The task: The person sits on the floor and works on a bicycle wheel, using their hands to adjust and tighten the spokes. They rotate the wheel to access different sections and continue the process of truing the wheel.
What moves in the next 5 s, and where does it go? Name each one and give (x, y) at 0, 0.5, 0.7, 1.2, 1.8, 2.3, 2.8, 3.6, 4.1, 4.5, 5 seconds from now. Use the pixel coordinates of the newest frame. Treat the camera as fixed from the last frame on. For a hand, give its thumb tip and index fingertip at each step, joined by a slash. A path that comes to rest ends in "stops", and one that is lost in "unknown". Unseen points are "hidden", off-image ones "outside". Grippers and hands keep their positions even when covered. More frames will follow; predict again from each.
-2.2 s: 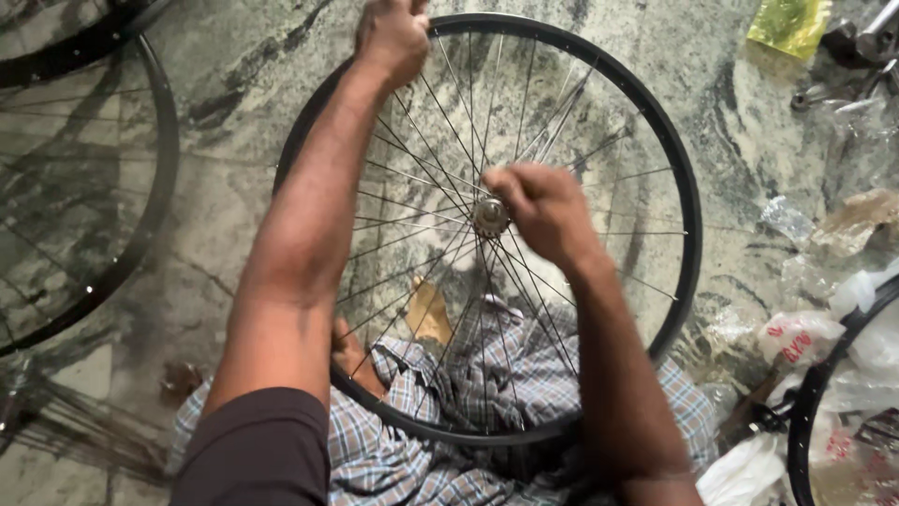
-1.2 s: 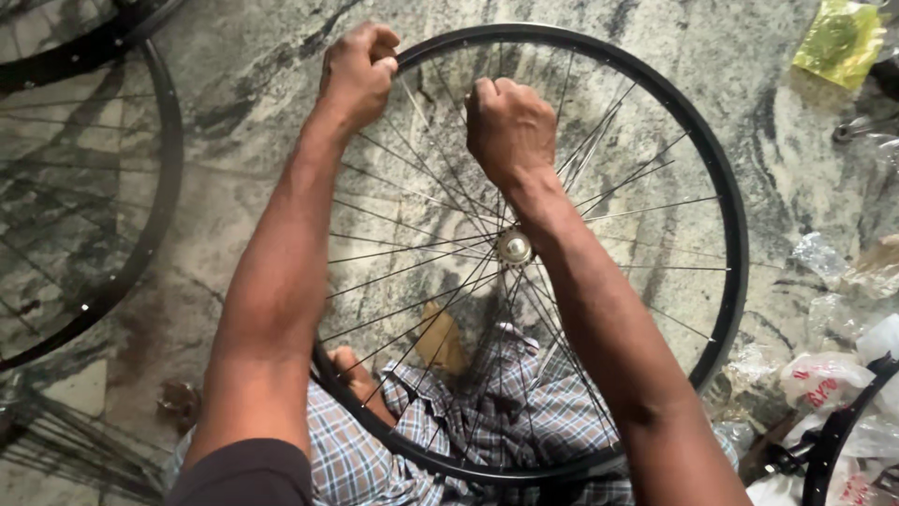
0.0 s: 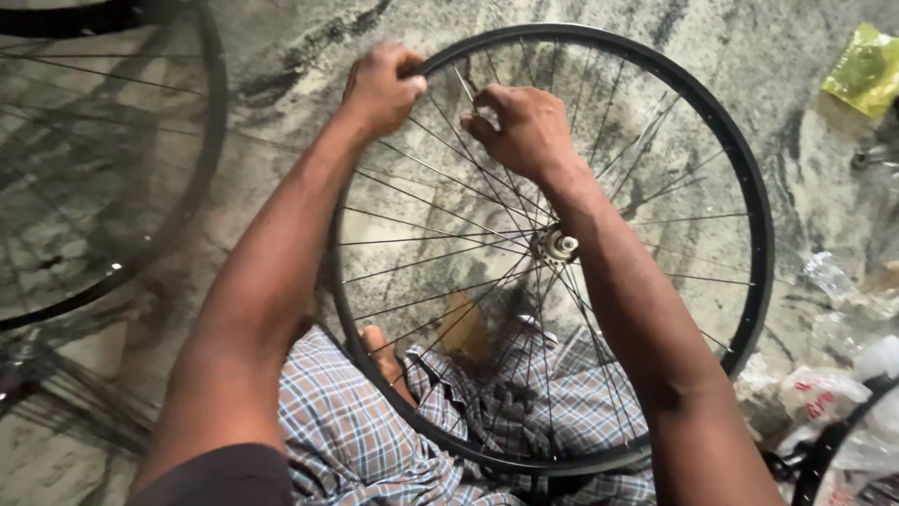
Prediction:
black-rimmed spoked bicycle wheel with silver hub: (556, 246) (551, 237) (558, 233) (566, 233) (568, 234) (562, 228) (558, 213) (564, 211) stops
left hand: (418, 77)/(420, 57) (388, 122)/(387, 95) (387, 127)/(389, 96) (385, 192)/(372, 169) (388, 202)/(379, 183) (370, 269)/(363, 250) (370, 230)/(357, 197) (384, 195)/(372, 156) stops
right hand: (462, 119)/(477, 107) (443, 173)/(446, 156) (441, 157)/(446, 128) (409, 200)/(429, 201) (413, 201)/(426, 202) (392, 251)/(415, 248) (386, 202)/(408, 201) (392, 169)/(411, 168) (393, 171)/(411, 171) stops

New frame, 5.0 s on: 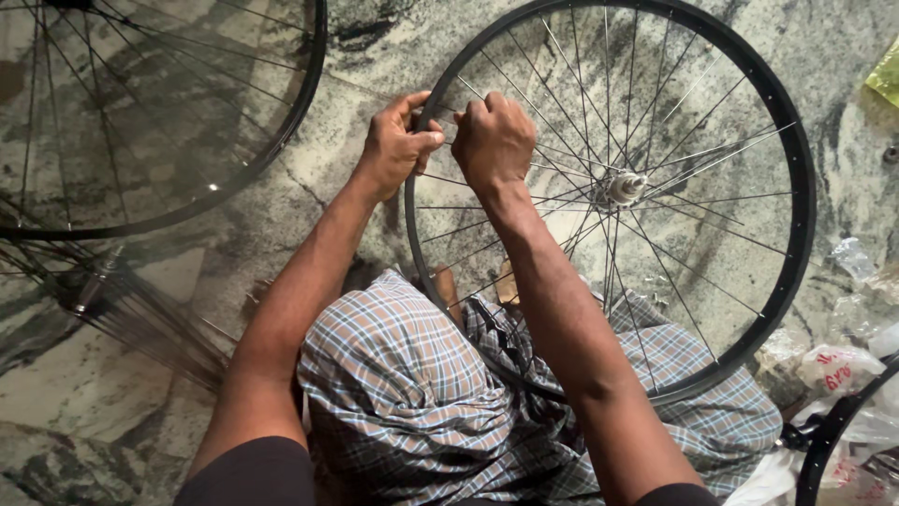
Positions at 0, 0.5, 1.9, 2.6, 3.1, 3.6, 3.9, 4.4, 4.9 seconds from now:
black-rimmed spoked bicycle wheel with silver hub: (622, 188) (622, 186) (615, 178) (619, 190) (614, 192) (608, 196) stops
left hand: (441, 136)/(433, 98) (436, 135)/(435, 104) (415, 200)/(410, 165) (416, 152)/(407, 118) (442, 101)/(440, 72) (421, 120)/(416, 98) (423, 113)/(418, 95) (442, 84)/(439, 53) (442, 81)/(443, 53)
right hand: (454, 115)/(474, 123) (441, 115)/(462, 118) (432, 169)/(464, 179) (460, 204)/(481, 210) (542, 265)/(550, 263) (538, 260)/(546, 259) (529, 264)/(536, 265) (524, 265)/(530, 265) (522, 268)/(527, 266)

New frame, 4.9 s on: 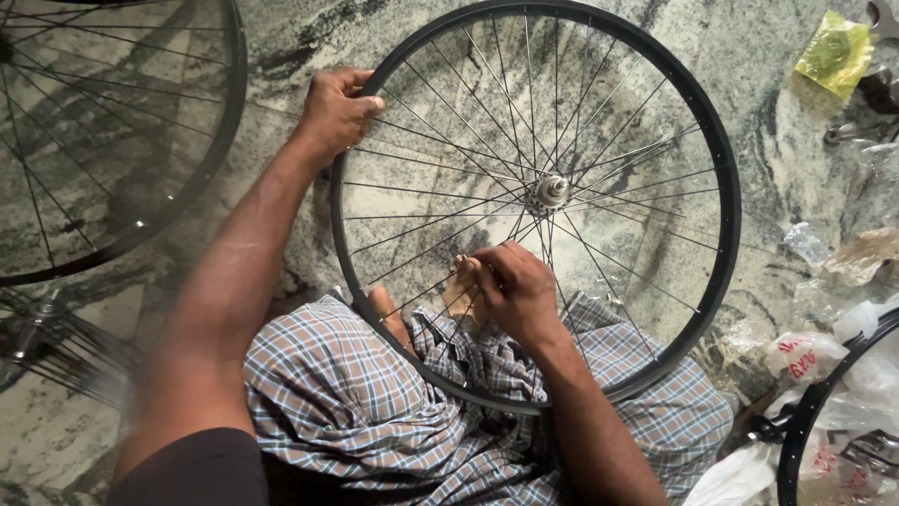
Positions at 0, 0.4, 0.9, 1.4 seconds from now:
left hand: (381, 104)/(380, 80) (378, 99)/(377, 82) (394, 76)/(394, 54) (390, 80)/(392, 68)
right hand: (471, 264)/(477, 262) (470, 269)/(474, 265) (468, 265)/(473, 240) (434, 121)/(446, 111)

